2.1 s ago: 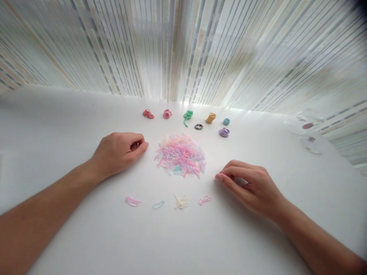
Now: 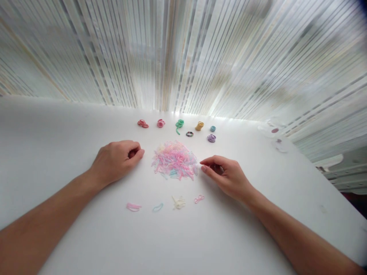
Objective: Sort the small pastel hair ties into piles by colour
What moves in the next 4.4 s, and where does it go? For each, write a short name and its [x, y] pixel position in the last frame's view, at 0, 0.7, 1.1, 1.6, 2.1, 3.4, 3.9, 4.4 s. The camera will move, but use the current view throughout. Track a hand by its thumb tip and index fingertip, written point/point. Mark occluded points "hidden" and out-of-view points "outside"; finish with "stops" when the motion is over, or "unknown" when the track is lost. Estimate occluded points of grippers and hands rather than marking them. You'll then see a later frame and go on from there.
small pink hair tie: hidden hidden [195, 167] [197, 165] [198, 164] [200, 165] [201, 167] [199, 184]
right hand: [204, 169]/[202, 170] [201, 169]/[197, 167] [198, 169]/[196, 169] [201, 165]/[199, 168] [202, 164]/[201, 168] [204, 165]/[201, 166] [205, 167]/[203, 169] [203, 183]/[201, 186]

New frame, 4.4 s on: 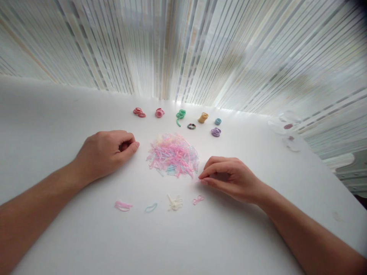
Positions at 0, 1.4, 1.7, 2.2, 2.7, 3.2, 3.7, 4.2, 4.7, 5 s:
small pink hair tie: [198, 180] [198, 197] [199, 199] [199, 199] [199, 199] [199, 199] [199, 199] [199, 199] hidden hidden
right hand: [203, 180]/[200, 183] [203, 200]/[199, 200] [206, 185]/[204, 187] [215, 153]/[215, 164] [211, 155]/[213, 167] [211, 157]/[213, 168] [211, 157]/[213, 168] [198, 164]/[196, 168] [167, 176]/[165, 177] [166, 176]/[165, 178]

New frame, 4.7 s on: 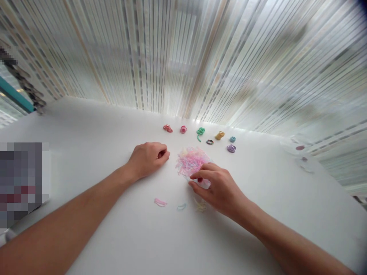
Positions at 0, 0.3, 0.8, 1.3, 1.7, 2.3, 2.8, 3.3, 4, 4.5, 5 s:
small light blue hair tie: [188, 179] [188, 179] [190, 185] [182, 207] stops
right hand: [193, 181]/[191, 182] [192, 181]/[190, 183] [195, 185]/[192, 190] [190, 208]/[187, 217] [190, 209]/[186, 216] [228, 148]/[226, 149] [219, 158]/[216, 161] [216, 162]/[212, 163] [220, 160]/[219, 163] [220, 157]/[221, 161] [218, 157]/[221, 164]

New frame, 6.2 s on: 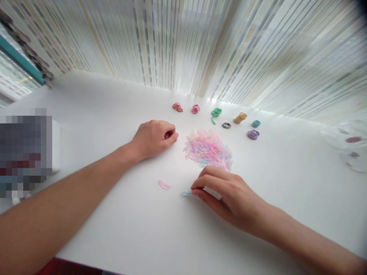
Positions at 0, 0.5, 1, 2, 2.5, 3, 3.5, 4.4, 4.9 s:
right hand: [197, 189]/[195, 196] [196, 191]/[194, 197] [222, 162]/[221, 166] [241, 131]/[237, 145] [231, 140]/[227, 142] [227, 144]/[223, 145] [228, 144]/[226, 146] [232, 137]/[232, 138] [230, 140]/[228, 138]

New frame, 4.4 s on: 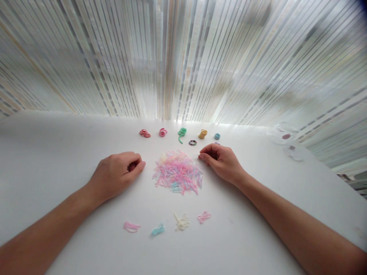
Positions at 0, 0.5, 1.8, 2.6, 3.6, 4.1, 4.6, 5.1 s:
small light blue hair tie: [196, 157] [195, 157] [200, 154] [167, 207] [159, 231] stops
right hand: [199, 155]/[201, 156] [198, 158]/[197, 156] [201, 151]/[203, 161] [173, 207]/[176, 212] [163, 240]/[176, 250] [191, 191]/[192, 201] [210, 146]/[210, 155] [210, 146]/[210, 156]

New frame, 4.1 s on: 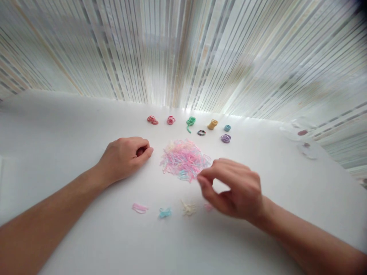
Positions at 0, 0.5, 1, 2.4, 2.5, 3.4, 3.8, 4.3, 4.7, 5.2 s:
small pale yellow hair tie: hidden hidden hidden hidden hidden hidden [170, 144] [173, 144] [177, 133] [201, 153]
right hand: [202, 178]/[201, 188] [221, 136]/[220, 146] [220, 136]/[219, 147] [218, 138]/[217, 147] [217, 138]/[217, 147] [185, 134]/[184, 136] [173, 139]/[168, 141] [176, 141]/[174, 143] [179, 127]/[178, 129] [203, 153]/[205, 151]

